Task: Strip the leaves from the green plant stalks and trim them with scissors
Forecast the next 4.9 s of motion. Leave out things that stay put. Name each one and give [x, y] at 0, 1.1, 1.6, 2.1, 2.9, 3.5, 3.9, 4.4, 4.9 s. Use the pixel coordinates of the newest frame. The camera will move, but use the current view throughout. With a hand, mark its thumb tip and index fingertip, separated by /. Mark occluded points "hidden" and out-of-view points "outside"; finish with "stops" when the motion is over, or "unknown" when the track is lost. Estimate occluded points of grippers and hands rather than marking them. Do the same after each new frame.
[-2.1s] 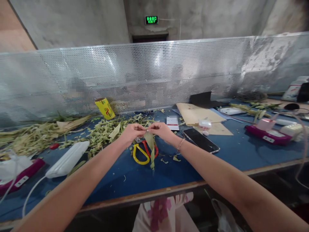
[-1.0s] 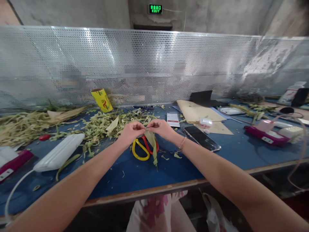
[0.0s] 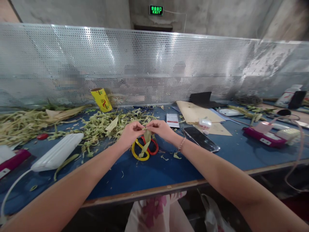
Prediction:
scissors with red and yellow handles: [143, 143] [143, 143] [143, 143] [143, 143] [141, 142] [142, 140] [144, 139] [142, 134] [141, 133]
pale green leafy stalk piece: [147, 137] [147, 137] [142, 128] [138, 125] [131, 121] [126, 118] [117, 115] [120, 115] [121, 115]
left hand: [149, 132]/[143, 130] [149, 132]/[144, 130] [142, 127]/[140, 122] [139, 125]/[133, 123] [133, 121]/[126, 119] [126, 118]/[122, 116] [119, 115]/[115, 116] stops
right hand: [145, 129]/[146, 129] [148, 130]/[146, 128] [157, 121]/[155, 120] [154, 126]/[153, 128] [146, 152]/[148, 146] [147, 149]/[149, 144] [148, 146]/[151, 146] [138, 143]/[146, 140] [138, 142]/[147, 137]

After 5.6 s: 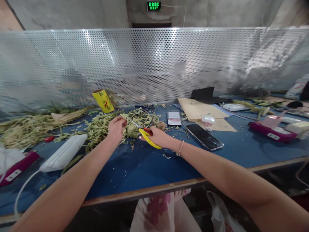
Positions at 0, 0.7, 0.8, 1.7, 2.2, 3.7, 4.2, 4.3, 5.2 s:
left hand: [127, 120]/[124, 119] [126, 119]/[124, 118] [126, 119]/[124, 117] [131, 119]/[128, 117] [128, 118]/[126, 115] [127, 118]/[121, 115] [128, 118]/[122, 115] [128, 118]/[122, 115] [129, 117]/[127, 113]
right hand: [139, 139]/[149, 136] [144, 132]/[149, 135] [145, 132]/[149, 135] [144, 131]/[150, 134] [146, 131]/[149, 133] [143, 135]/[150, 133] [145, 133]/[150, 132] stops

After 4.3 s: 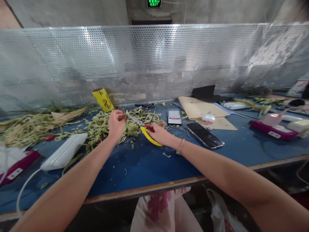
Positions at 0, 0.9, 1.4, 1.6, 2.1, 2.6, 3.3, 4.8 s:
left hand: [128, 116]/[122, 114] [129, 116]/[127, 111] [128, 115]/[123, 113] [123, 113]/[116, 112] [126, 115]/[119, 113] [128, 116]/[121, 114] stops
right hand: [145, 132]/[150, 131] [145, 130]/[151, 131] [143, 138]/[147, 130] [142, 137]/[148, 128] [140, 140]/[146, 125] [140, 140]/[146, 126] [141, 141]/[145, 127] [141, 139]/[148, 128]

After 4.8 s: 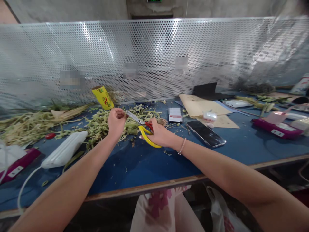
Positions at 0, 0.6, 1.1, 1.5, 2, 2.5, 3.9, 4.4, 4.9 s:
left hand: [128, 115]/[122, 111] [129, 115]/[123, 112] [129, 115]/[123, 112] [130, 115]/[123, 112] [129, 115]/[118, 110] [130, 114]/[118, 109] [122, 111]/[118, 112] [124, 116]/[120, 114] [129, 118]/[121, 113]
right hand: [141, 137]/[148, 126] [142, 137]/[148, 127] [141, 137]/[148, 127] [143, 132]/[148, 127] [144, 133]/[148, 127] [145, 132]/[148, 128] [140, 140]/[147, 128] [140, 139]/[146, 124] [142, 136]/[146, 125]

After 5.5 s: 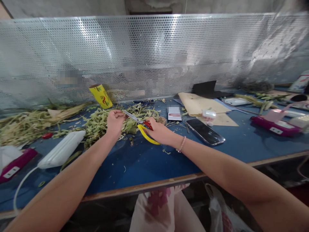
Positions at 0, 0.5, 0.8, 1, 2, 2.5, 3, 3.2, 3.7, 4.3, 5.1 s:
scissors with red and yellow handles: [142, 126] [144, 127] [144, 140] stops
pale green leafy stalk piece: [124, 114] [125, 113] [126, 112] [130, 114] [145, 124] [146, 120] [146, 121] [146, 121] [145, 129] [147, 129] [147, 126]
left hand: [128, 117]/[121, 112] [127, 112]/[121, 112] [129, 111]/[124, 110] [133, 112]/[130, 113] [149, 128]/[144, 123] [148, 123]/[145, 120] [147, 122]/[147, 119] [147, 121]/[145, 121] [146, 127]/[146, 126] [147, 130]/[146, 128] [146, 129]/[144, 129]
right hand: [144, 130]/[146, 125] [148, 126]/[148, 122] [146, 131]/[144, 131] [149, 124]/[146, 127] [148, 126]/[147, 126] [147, 118]/[150, 122] [146, 118]/[148, 122] [146, 121]/[149, 122] [148, 131]/[142, 125] [147, 134]/[145, 129] [146, 132]/[146, 127]

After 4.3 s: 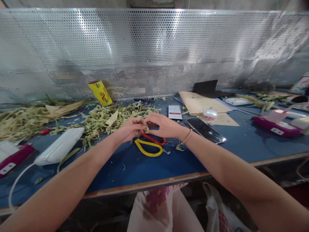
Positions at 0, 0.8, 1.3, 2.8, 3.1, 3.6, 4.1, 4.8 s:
pale green leafy stalk piece: [146, 128] [146, 124] [146, 123] [146, 124] [146, 122] [146, 123] [146, 121] [146, 124]
left hand: [147, 128]/[146, 126] [145, 127]/[144, 127] [144, 126]/[143, 126] [149, 128]/[147, 126] [148, 126]/[145, 125] [148, 123]/[145, 124] [146, 120]/[144, 122] [148, 122]/[144, 124]
right hand: [147, 132]/[145, 127] [146, 130]/[146, 125] [145, 129]/[146, 123] [147, 130]/[145, 126] [147, 128]/[144, 121] [148, 127]/[145, 123] [147, 126]/[146, 120] [147, 128]/[145, 124]

